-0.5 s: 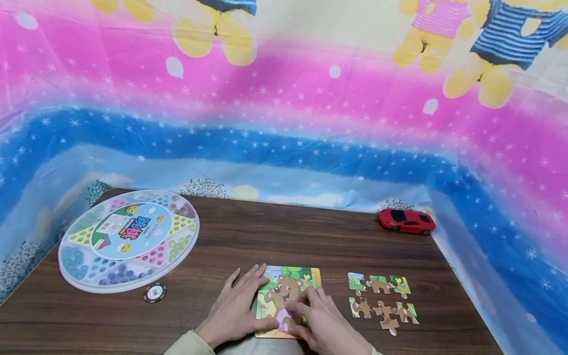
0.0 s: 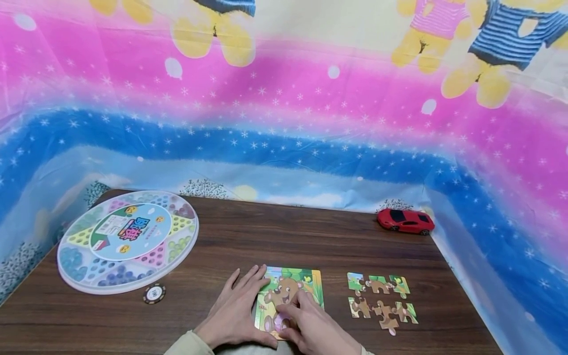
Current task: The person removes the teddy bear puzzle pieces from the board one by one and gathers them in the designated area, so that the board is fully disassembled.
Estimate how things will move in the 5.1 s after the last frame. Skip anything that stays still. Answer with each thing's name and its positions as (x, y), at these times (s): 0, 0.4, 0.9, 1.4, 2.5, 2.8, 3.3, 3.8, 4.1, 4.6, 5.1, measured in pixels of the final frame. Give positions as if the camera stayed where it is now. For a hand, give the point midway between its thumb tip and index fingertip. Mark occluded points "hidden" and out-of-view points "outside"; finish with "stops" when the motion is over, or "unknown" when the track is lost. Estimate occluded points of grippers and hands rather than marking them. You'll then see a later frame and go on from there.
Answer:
yellow-green corner puzzle piece with bear foot: (267, 325) (267, 324) (266, 323) (267, 322) (365, 342) (367, 350) (362, 349) stops
right hand: (272, 312) (268, 309) (265, 308) (266, 308) (355, 323) (361, 338) (356, 338) (355, 337) (337, 318) (289, 315) (278, 320)

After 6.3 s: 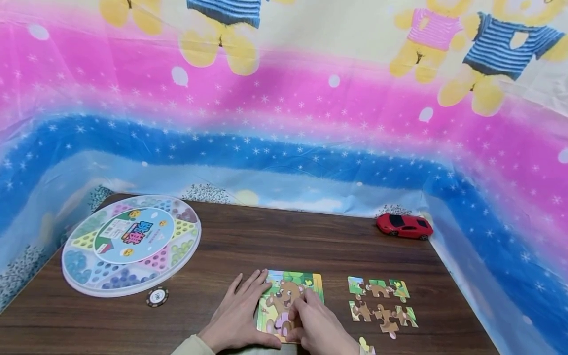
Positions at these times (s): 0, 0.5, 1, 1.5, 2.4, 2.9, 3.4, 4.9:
pink and brown bear belly puzzle piece: (288, 325) (285, 327) (335, 317) (399, 346) (397, 354) (392, 354) hidden (395, 353)
right hand: (283, 321) (282, 321) (327, 312) (391, 331) (389, 342) (386, 341) unknown

